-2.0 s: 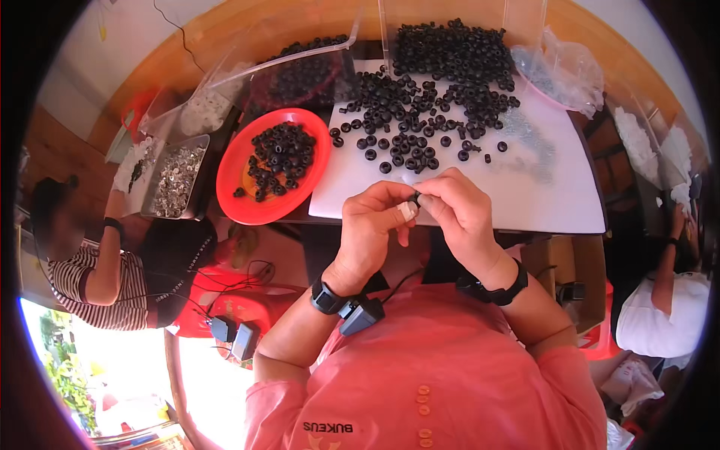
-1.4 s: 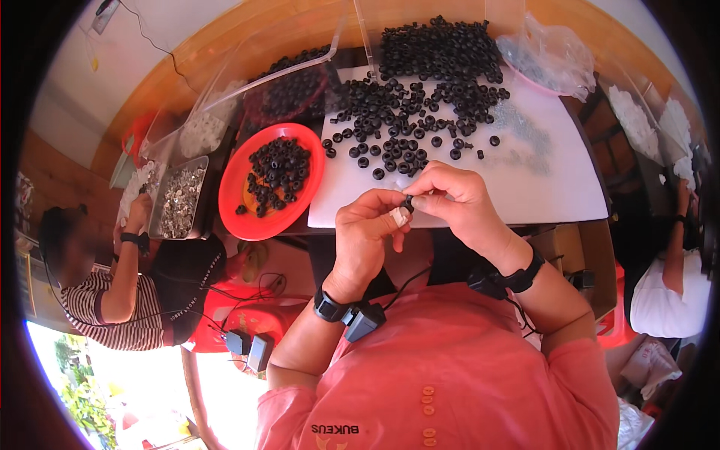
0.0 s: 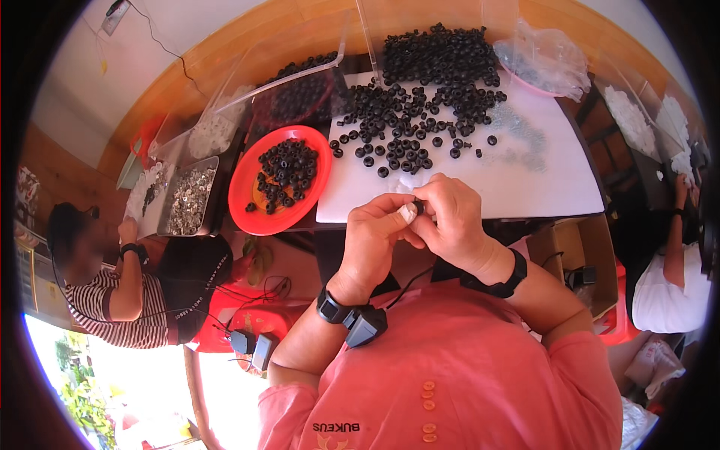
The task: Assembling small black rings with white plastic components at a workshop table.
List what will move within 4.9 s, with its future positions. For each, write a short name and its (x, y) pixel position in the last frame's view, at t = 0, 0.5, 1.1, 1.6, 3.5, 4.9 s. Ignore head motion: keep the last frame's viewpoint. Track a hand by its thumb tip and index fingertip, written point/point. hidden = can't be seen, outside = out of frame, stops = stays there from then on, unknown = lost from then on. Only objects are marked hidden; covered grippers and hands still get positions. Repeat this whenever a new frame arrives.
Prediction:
black plastic ring: (417, 208) (411, 234) hidden hidden hidden hidden
left hand: (410, 203)/(419, 201) (408, 230)/(418, 238) (398, 225)/(410, 207) (408, 216)/(415, 200) (332, 188)/(329, 182) (350, 205)/(358, 195)
right hand: (415, 213)/(422, 200) (402, 250)/(418, 229) (416, 205)/(421, 203) (425, 206)/(424, 201) (447, 189)/(447, 187) (495, 162)/(494, 160)

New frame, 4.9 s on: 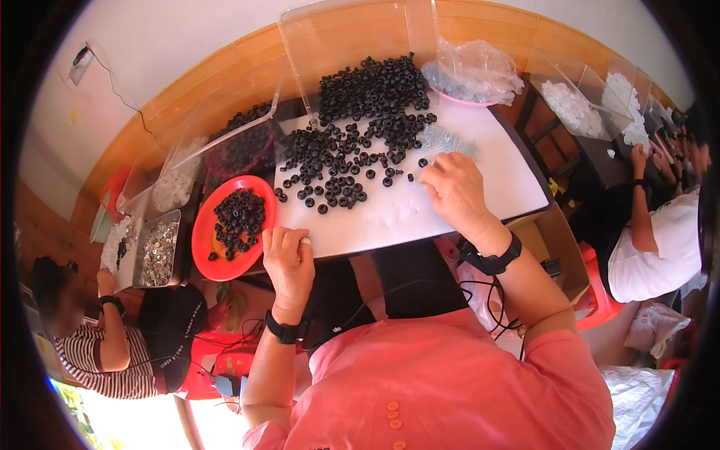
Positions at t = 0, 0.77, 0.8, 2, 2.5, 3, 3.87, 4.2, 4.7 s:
black plastic ring: hidden hidden hidden (386, 219) (362, 239) (340, 219) (340, 220) (355, 219) (361, 220)
small black plastic insert: (399, 172) (399, 172) (399, 172) (399, 172) (399, 172) (406, 170) (396, 194) (391, 205) (360, 210)
left hand: (300, 244)/(305, 233) (368, 201)/(374, 190) (369, 198)/(376, 187) (386, 224)/(388, 215) (360, 238)/(362, 228) (342, 225)/(342, 213) (340, 227)/(343, 211) (353, 228)/(355, 211) (356, 223)/(360, 213)
right hand: (431, 182)/(429, 181) (418, 195)/(419, 192) (418, 195)/(419, 192) (391, 214)/(391, 207) (372, 253)/(359, 230) (413, 168)/(412, 166) (410, 210)/(404, 206) (397, 206)/(395, 204) (361, 210)/(359, 209)

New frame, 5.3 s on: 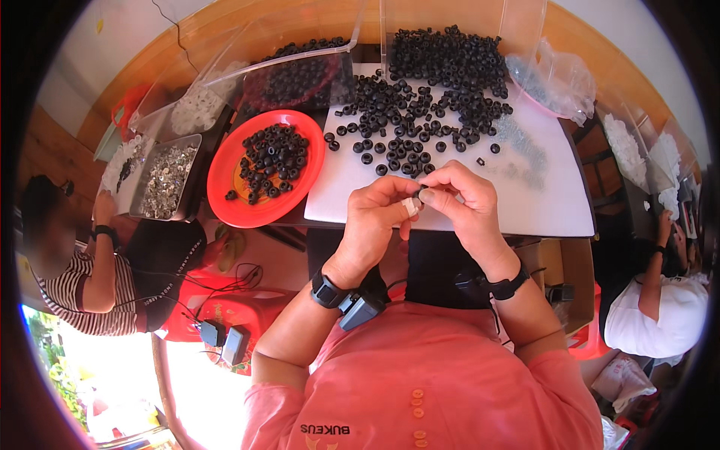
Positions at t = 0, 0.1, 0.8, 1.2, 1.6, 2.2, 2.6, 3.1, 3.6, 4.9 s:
left hand: (416, 200)/(419, 190) (416, 200)/(418, 191) (414, 202)/(416, 191) (412, 202)/(414, 191) (413, 203)/(415, 194) (413, 203)/(414, 194) (412, 205)/(413, 194) (411, 201)/(411, 193) (411, 199)/(414, 192) (393, 222)/(406, 209)
right hand: (426, 190)/(425, 187) (427, 189)/(426, 188) (424, 192)/(418, 185) (422, 191)/(418, 187) (426, 197)/(425, 189) (428, 200)/(430, 195) (424, 203)/(432, 196) (425, 202)/(428, 197) (411, 207)/(424, 195) (410, 211)/(415, 204)

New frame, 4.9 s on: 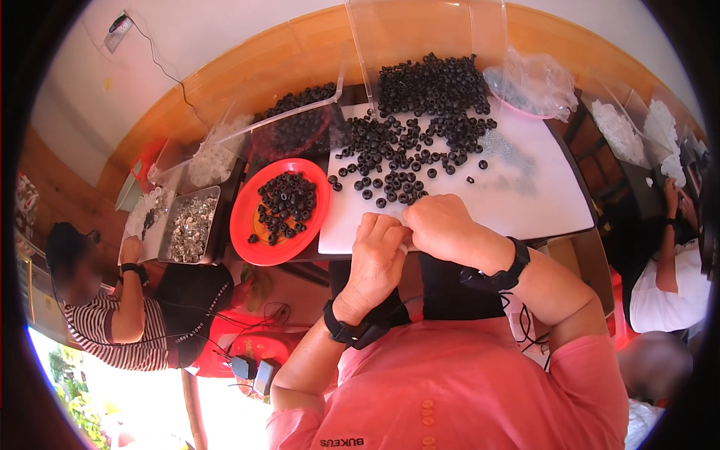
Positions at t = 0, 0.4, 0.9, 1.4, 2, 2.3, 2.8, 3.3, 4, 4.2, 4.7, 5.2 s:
left hand: (399, 248)/(408, 234) (411, 243)/(415, 231) (413, 240)/(415, 229) (417, 232)/(416, 226) (422, 226)/(417, 223) (420, 232)/(413, 225) (365, 206)/(368, 187) (474, 234)/(479, 200) (448, 215)/(460, 199) (459, 211)/(465, 203) (485, 205)/(482, 210) (476, 167)/(477, 158)
right hand: (414, 236)/(418, 229) (422, 230)/(426, 228) (415, 234)/(422, 227) (430, 223)/(428, 224) (429, 218)/(427, 217) (431, 219)/(430, 216) (493, 215)/(496, 212) (505, 208)/(507, 200) (504, 207)/(506, 203) (507, 207)/(508, 202) (494, 206)/(492, 197) (512, 194)/(512, 189)

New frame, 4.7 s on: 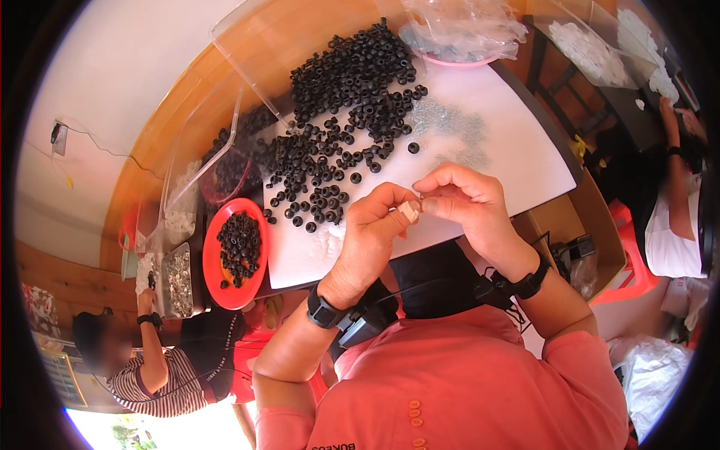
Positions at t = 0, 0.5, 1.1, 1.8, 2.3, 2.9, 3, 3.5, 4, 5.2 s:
black plastic ring: hidden hidden hidden hidden hidden (341, 257) (343, 256) (340, 257) (328, 252) (349, 240)
black plastic ring: (413, 147) (414, 147) (350, 221) (348, 233) stops
small black plastic insert: (380, 188) (380, 188) (380, 188) (380, 188) (380, 188) (380, 188) (380, 188) (380, 188) hidden (352, 219)
left hand: (416, 203)/(418, 207) (410, 149)/(409, 139) (346, 226)/(349, 213) (310, 255)/(307, 249) (307, 247)/(309, 239) (337, 262)/(342, 246) (338, 259)/(343, 245) (334, 260)/(340, 247) (323, 256)/(329, 239) (342, 244)/(348, 230)
right hand: (426, 202)/(421, 192) (451, 176)/(451, 169) (455, 181)/(456, 174) (441, 195)/(443, 188) (372, 250)/(370, 248) (344, 254)/(342, 253) (348, 253)/(345, 254) (366, 251)/(353, 242) (396, 197)/(391, 196) (374, 212)/(371, 206)

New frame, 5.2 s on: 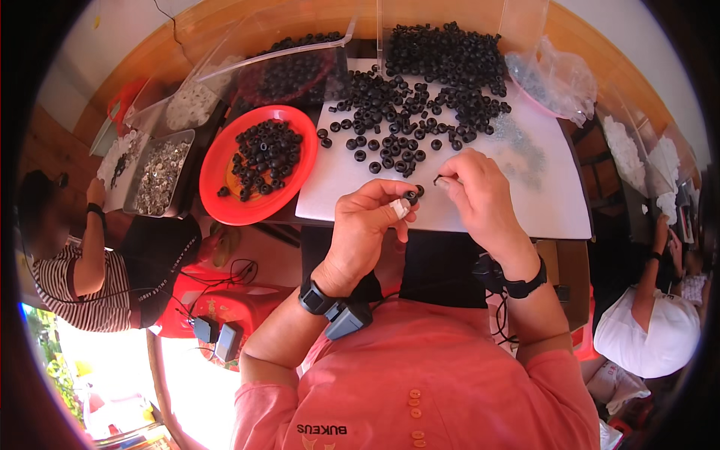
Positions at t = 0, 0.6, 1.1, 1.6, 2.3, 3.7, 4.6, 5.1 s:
black plastic ring: (411, 198) (411, 201) (410, 204) (411, 206) (408, 213) (414, 343) hidden hidden
small black plastic insert: (438, 179) (414, 191) (414, 193) (415, 192) hidden hidden hidden hidden
left hand: (404, 199)/(412, 188) (408, 204)/(411, 194) (407, 206)/(410, 197) (410, 208)/(411, 198) (402, 209)/(408, 203) (413, 339)/(417, 340) (374, 184)/(379, 161) (483, 231)/(487, 186)
right hand: (445, 184)/(449, 176) (423, 194)/(426, 190) (423, 197)/(428, 197) (426, 205)/(428, 198) (409, 227)/(421, 217) (402, 340)/(427, 345) (520, 181)/(522, 174) (501, 165)/(509, 143)

